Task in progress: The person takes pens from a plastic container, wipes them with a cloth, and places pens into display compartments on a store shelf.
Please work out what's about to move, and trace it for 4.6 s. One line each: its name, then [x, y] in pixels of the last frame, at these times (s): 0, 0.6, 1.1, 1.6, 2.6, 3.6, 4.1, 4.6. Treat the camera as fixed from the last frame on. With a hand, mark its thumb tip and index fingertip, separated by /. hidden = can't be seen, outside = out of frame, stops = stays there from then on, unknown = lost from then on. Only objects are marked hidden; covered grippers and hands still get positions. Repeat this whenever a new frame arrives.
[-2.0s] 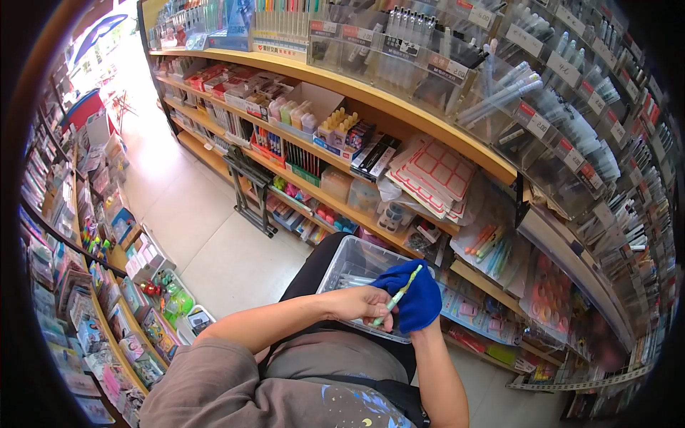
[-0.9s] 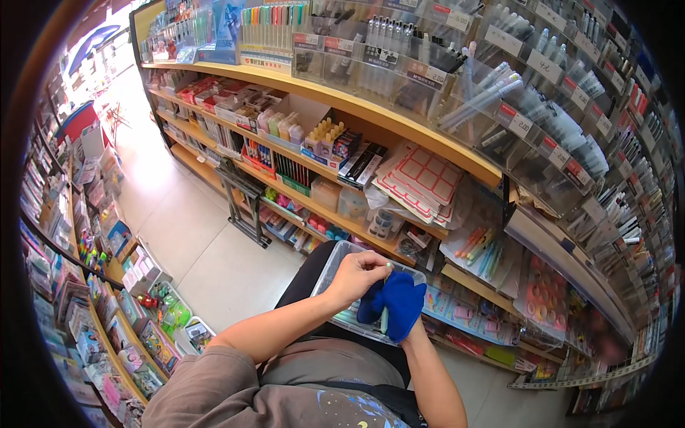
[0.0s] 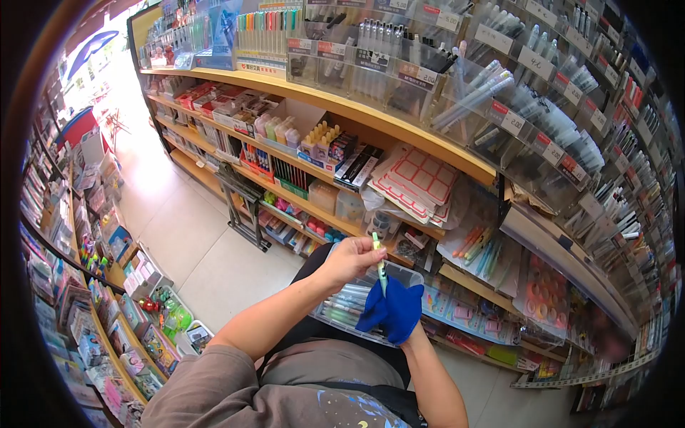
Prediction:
blue cloth: [393, 308] [393, 301] [395, 307] [401, 304] [417, 316] [420, 296] [418, 296] [404, 296]
yellow-green pen: [380, 264] [386, 262] [368, 230] [389, 236] [503, 269] stops
left hand: [384, 249]/[387, 255] [396, 259]/[391, 264] [372, 208]/[368, 217] [399, 223]/[395, 237] [516, 254]/[515, 234] [355, 296]/[355, 292] [354, 297]/[354, 296] [380, 306]/[384, 310]
right hand: [380, 286]/[374, 296] [385, 277]/[377, 282] [381, 291]/[378, 297] [373, 306]/[375, 306] [385, 299]/[384, 283] [428, 278]/[414, 281] [424, 278]/[414, 286] [403, 278]/[393, 277]

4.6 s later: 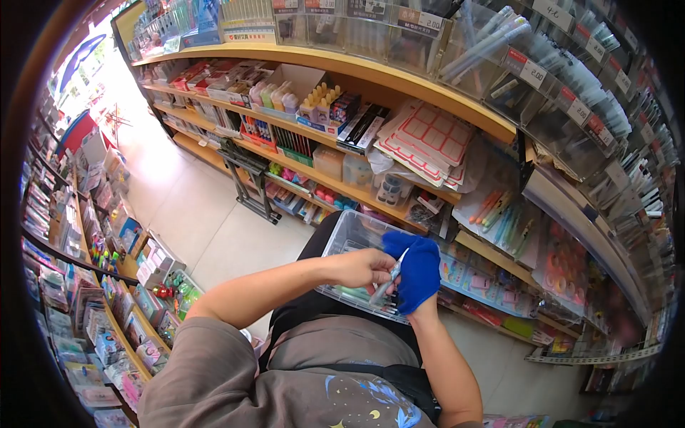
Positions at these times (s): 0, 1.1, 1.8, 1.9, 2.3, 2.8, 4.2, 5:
blue cloth: [417, 270] [412, 280] [399, 276] [402, 287] [410, 276] [408, 279] [420, 276] [419, 278]
light blue patterned pen: [390, 276] [402, 284] [375, 224] [348, 187] [399, 257] [400, 245] [410, 220] [374, 198]
left hand: [391, 280]/[396, 285] [407, 251]/[404, 253] [359, 187]/[364, 192] [331, 163]/[337, 166] [396, 220]/[402, 227] [408, 235]/[408, 238] [416, 206]/[415, 214] [370, 173]/[374, 182]
right hand: [416, 249]/[405, 247] [409, 254]/[399, 251] [388, 258]/[383, 265] [392, 263]/[385, 272] [395, 252]/[391, 264] [407, 257]/[397, 256] [417, 253]/[411, 254] [396, 268]/[393, 268]

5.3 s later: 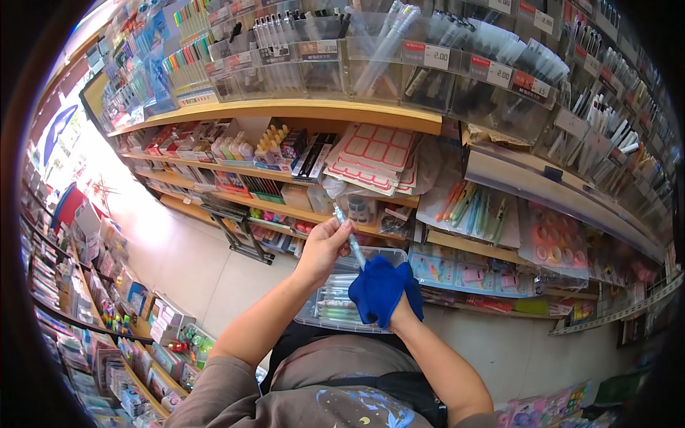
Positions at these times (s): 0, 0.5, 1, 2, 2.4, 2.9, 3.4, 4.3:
blue cloth: [382, 289] [385, 292] [414, 299] [398, 274] [389, 277] [394, 278] [383, 279] [364, 257]
light blue patterned pen: [351, 238] [396, 229] [489, 218] hidden hidden hidden hidden hidden
pair of mint green pens: hidden hidden hidden hidden [364, 302] [364, 300] [360, 287] [354, 260]
left hand: [348, 221]/[354, 229] [400, 211]/[403, 224] [507, 207]/[493, 187] [337, 304]/[337, 295] [338, 320]/[343, 308] [343, 307]/[345, 297] [362, 298]/[356, 302] [355, 290]/[354, 296]
right hand: [356, 288]/[361, 294] [352, 284]/[353, 289] [352, 282]/[348, 270] [403, 258]/[393, 243] [396, 259]/[386, 243] [400, 262]/[390, 247] [375, 265]/[370, 258] [364, 229]/[346, 243]

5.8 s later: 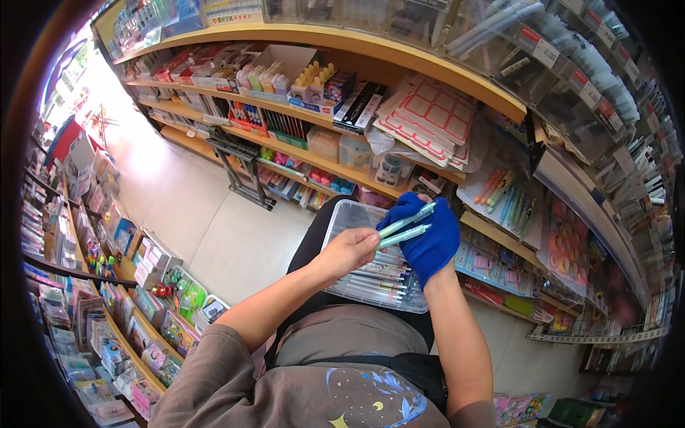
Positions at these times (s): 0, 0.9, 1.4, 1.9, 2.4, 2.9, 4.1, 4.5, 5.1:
blue cloth: [428, 240] [420, 237] [405, 260] [405, 260] [406, 262] [409, 265] [415, 251] [404, 257] [412, 254]
pair of mint green pens: [400, 230] [366, 208] [353, 215] [351, 221] [352, 207] [295, 160] [346, 178] [380, 193] [345, 177]
left hand: [379, 234]/[380, 251] [372, 226]/[373, 229] [373, 235]/[370, 232] [370, 236]/[371, 226] [369, 218]/[371, 221] [303, 157]/[305, 167] [345, 175]/[361, 179] [388, 205]/[395, 209] [345, 172]/[355, 182]
right hand: [442, 199]/[425, 201] [421, 204]/[405, 219] [370, 249]/[363, 244] [375, 240]/[363, 243] [373, 245]/[363, 240] [381, 253]/[376, 255] [394, 226]/[390, 229] [388, 240]/[385, 237] [423, 226]/[410, 234]

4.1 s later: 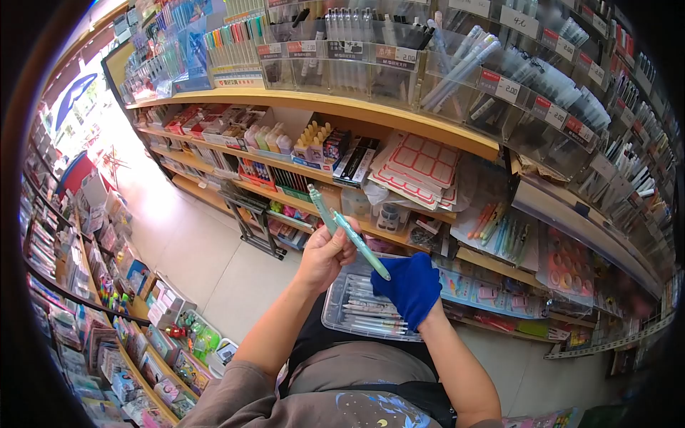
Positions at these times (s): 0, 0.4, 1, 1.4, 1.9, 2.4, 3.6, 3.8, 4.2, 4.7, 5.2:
blue cloth: [410, 287] [400, 293] [408, 290] [420, 283] [441, 276] [420, 273] [415, 293] [418, 289] [412, 292] [419, 281] [406, 287]
pair of mint green pens: [342, 229] [375, 240] [343, 228] [403, 288] [402, 292] [399, 268] [344, 251] [368, 252] [383, 253] [368, 248] [380, 246]
left hand: [341, 227]/[355, 229] [381, 249]/[387, 252] [342, 224]/[352, 232] [411, 287]/[403, 293] [400, 293]/[395, 295] [402, 278]/[397, 279] [344, 235]/[346, 243] [367, 240]/[369, 245] [386, 253]/[389, 253] [365, 237]/[366, 239] [386, 243]/[385, 246]
right hand: [389, 267]/[386, 270] [384, 280]/[382, 277] [416, 265]/[404, 273] [428, 259]/[411, 256] [458, 247]/[445, 254] [421, 252]/[407, 258] [393, 292]/[385, 288] [423, 265]/[409, 263] [403, 272]/[396, 283] [431, 257]/[414, 255] [397, 273]/[390, 273]

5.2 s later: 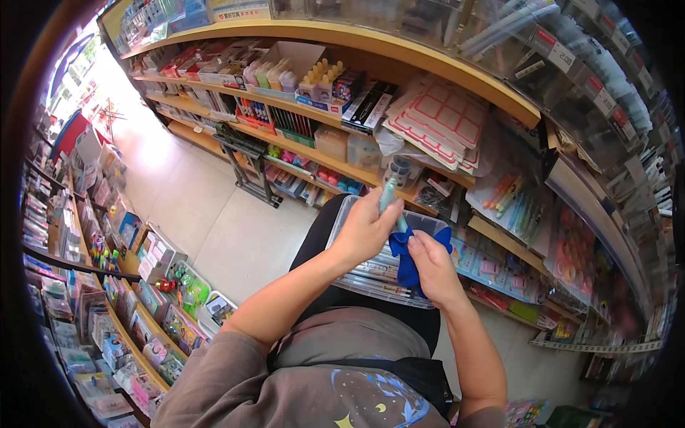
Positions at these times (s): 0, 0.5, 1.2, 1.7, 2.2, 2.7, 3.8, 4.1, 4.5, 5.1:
blue cloth: [414, 254] [414, 270] [413, 271] [413, 271] [417, 271] [423, 268] [428, 278] [428, 278] [428, 278] [420, 273]
pair of mint green pens: [393, 205] [337, 172] [364, 203] [377, 219] [387, 228] [394, 232] [525, 208] hidden hidden hidden
left hand: [401, 202]/[398, 206] [328, 155]/[337, 160] [359, 188]/[366, 193] [371, 196]/[388, 211] [382, 203]/[408, 210] [397, 221]/[405, 231] [522, 215]/[520, 204] [544, 203]/[545, 190] [545, 194]/[549, 179] [432, 219]/[430, 210]
right hand: [410, 239]/[401, 238] [417, 252]/[403, 246] [405, 256]/[399, 267] [407, 254]/[400, 264] [407, 254]/[400, 262] [394, 265]/[393, 268] [381, 282]/[382, 282] [388, 292]/[384, 281] [395, 285]/[391, 286] [396, 276]/[404, 262]

